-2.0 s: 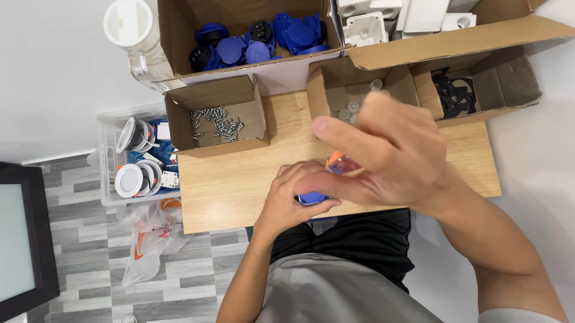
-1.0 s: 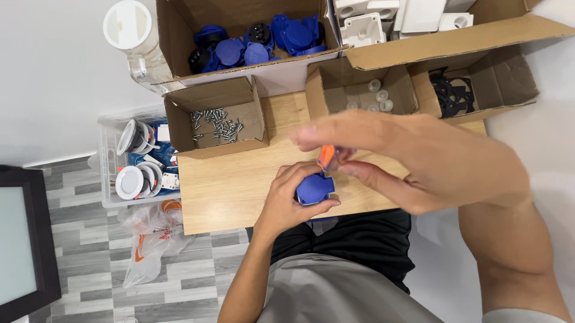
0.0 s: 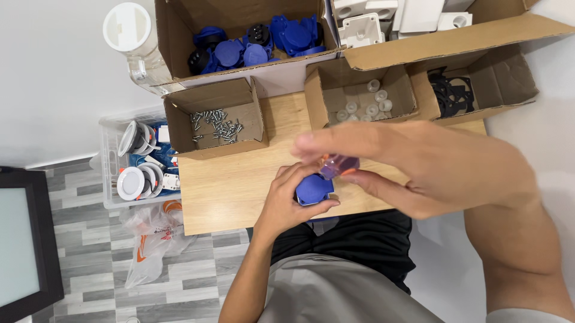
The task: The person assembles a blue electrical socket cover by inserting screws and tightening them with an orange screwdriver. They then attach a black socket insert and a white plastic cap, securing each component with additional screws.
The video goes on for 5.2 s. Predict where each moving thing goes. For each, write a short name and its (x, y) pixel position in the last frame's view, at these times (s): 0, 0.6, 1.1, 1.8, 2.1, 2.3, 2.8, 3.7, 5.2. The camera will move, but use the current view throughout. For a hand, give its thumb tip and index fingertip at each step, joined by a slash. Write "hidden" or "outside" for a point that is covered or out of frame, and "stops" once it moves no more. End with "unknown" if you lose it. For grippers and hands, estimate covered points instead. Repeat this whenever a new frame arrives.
orange-handled screwdriver: (337, 164) (336, 168) (339, 163) (345, 157) (387, 151) (414, 118) (263, 110) (367, 145) (383, 202)
small silver screw: hidden hidden hidden hidden hidden hidden hidden (240, 133) (270, 189)
left hand: (338, 204)/(322, 171) (332, 202)/(321, 177) (339, 206)/(322, 172) (339, 203)/(319, 172) (337, 201)/(318, 172) (336, 203)/(314, 172) (330, 199)/(306, 166) (283, 200)/(273, 178) (272, 191)/(271, 184)
right hand: (355, 176)/(312, 146) (311, 171)/(299, 142) (334, 183)/(316, 140) (310, 172)/(321, 132) (346, 165)/(376, 134) (424, 131)/(445, 88) (258, 117)/(278, 104) (376, 154)/(417, 140) (397, 213)/(426, 206)

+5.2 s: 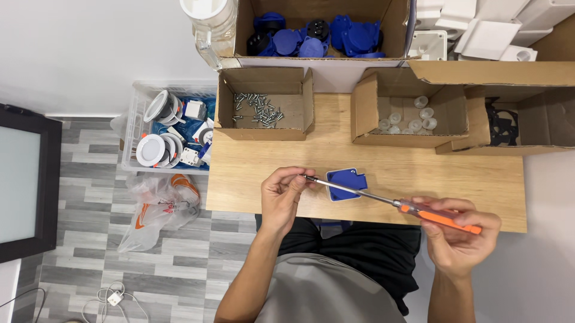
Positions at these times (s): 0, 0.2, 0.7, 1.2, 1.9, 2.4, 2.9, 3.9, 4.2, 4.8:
orange-handled screwdriver: (415, 210) (423, 217) (387, 244) (313, 221) (292, 150) (346, 143) (348, 140) (340, 158) hidden hidden
small silver screw: (304, 176) (307, 186) (305, 240) hidden hidden hidden hidden (337, 174) stops
left hand: (303, 178)/(303, 172) (306, 188)/(305, 183) (334, 251)/(333, 217) (319, 246)/(307, 205) (324, 174)/(264, 122) (355, 170)/(352, 113) (379, 143)/(346, 107) (367, 110)/(342, 115) (365, 200)/(358, 161) (385, 121)/(353, 97)
right hand: (428, 223)/(460, 222) (430, 229)/(467, 224) (392, 260)/(427, 224) (343, 230)/(362, 184) (339, 201)/(343, 163) stops

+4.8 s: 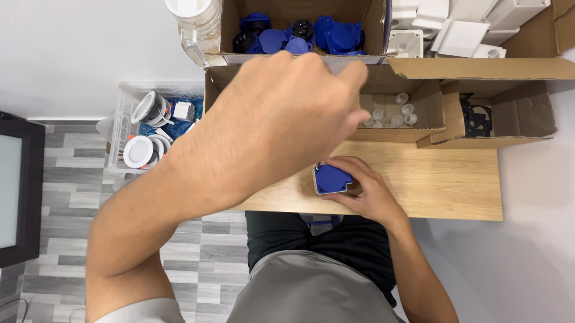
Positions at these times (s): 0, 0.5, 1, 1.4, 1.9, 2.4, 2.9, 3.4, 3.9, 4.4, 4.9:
left hand: (360, 116)/(330, 92) (316, 155)/(318, 174) (352, 130)/(342, 118) (309, 161)/(317, 177) (308, 129)/(338, 131) (353, 189)/(349, 136) (326, 160)/(330, 171) (360, 133)/(333, 124) (295, 149)/(330, 174) (348, 157)/(359, 117) (334, 126)/(380, 139)
right hand: (325, 199)/(327, 162) (326, 197)/(331, 167) (326, 197)/(329, 162) (326, 196)/(332, 173) (326, 196)/(328, 162) (333, 195)/(330, 162) (324, 196)/(329, 170) (325, 199)/(329, 161) (324, 198)/(327, 168) (324, 198)/(328, 162) (324, 197)/(327, 169)

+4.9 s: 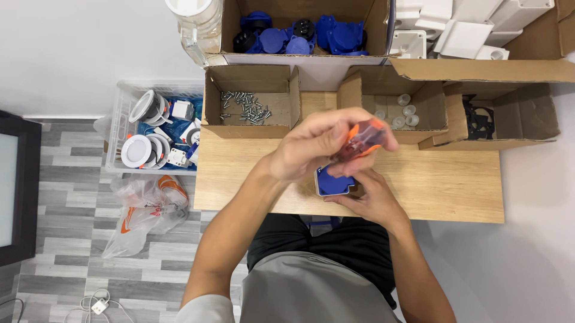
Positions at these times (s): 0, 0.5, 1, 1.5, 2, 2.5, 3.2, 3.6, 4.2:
orange-handled screwdriver: (359, 142) (353, 140) (338, 130) (155, 87) (205, 92) (191, 106) (257, 200) stops
small silver screw: hidden hidden hidden hidden hidden (283, 86) (369, 199) (366, 205) (372, 204)
left hand: (345, 130)/(390, 144) (351, 124)/(388, 149) (323, 111)/(370, 139) (119, 93)/(65, 56) (192, 94)/(168, 84) (172, 115)/(127, 110) (228, 208)/(200, 198) (234, 209)/(210, 197) (233, 201)/(212, 190)
right hand: (327, 200)/(331, 171) (325, 202)/(331, 169) (324, 199)/(329, 163) (325, 203)/(329, 165) (325, 201)/(328, 164) (328, 199)/(329, 162) (368, 208)/(375, 187) (366, 206)/(363, 201) (371, 211)/(374, 207)

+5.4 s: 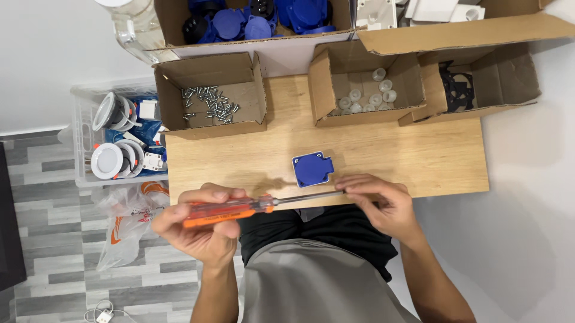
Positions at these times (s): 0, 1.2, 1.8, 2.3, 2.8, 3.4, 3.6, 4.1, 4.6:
orange-handled screwdriver: (244, 208) (411, 166) (381, 164) (376, 160) (390, 164) (376, 171) (374, 162) (363, 170) (370, 158)
blue socket cover on white housing: (313, 170) (313, 178) (311, 184) stops
small silver screw: (344, 191) (327, 190) hidden hidden hidden hidden hidden hidden hidden
left hand: (232, 230)/(187, 214) (321, 193)/(335, 162) (338, 213)/(334, 171) (340, 207)/(331, 171) stops
right hand: (347, 196)/(347, 192) (400, 176)/(482, 143) (344, 175)/(387, 122) (380, 175)/(340, 138) (323, 179)/(365, 118) (368, 187)/(354, 138) (325, 167)/(345, 118) (386, 178)/(339, 142) (335, 159)/(341, 129)

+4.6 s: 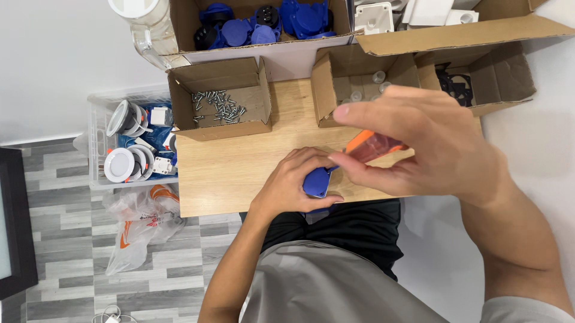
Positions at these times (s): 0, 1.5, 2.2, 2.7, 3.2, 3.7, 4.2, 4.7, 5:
orange-handled screwdriver: (368, 147) (354, 160) (353, 157) (361, 160) (360, 162) (362, 152) (361, 144) (384, 118) (296, 101)
blue socket cover on white housing: (315, 182) (316, 182) (316, 182) (316, 183) (317, 182) (319, 183) (315, 179) (303, 175) (302, 169)
left hand: (342, 201)/(334, 166) (343, 201)/(333, 167) (342, 201)/(333, 166) (343, 201)/(337, 163) (343, 202)/(334, 166) (341, 186)/(329, 165) (337, 179)/(320, 159) (329, 188)/(308, 154) (321, 181)/(301, 148)
right hand: (336, 150)/(340, 120) (344, 176)/(340, 137) (371, 165)/(319, 138) (321, 155)/(344, 129) (373, 165)/(335, 141) (332, 172)/(341, 113) (334, 160)/(352, 117) (403, 138)/(409, 104) (300, 111)/(307, 90)

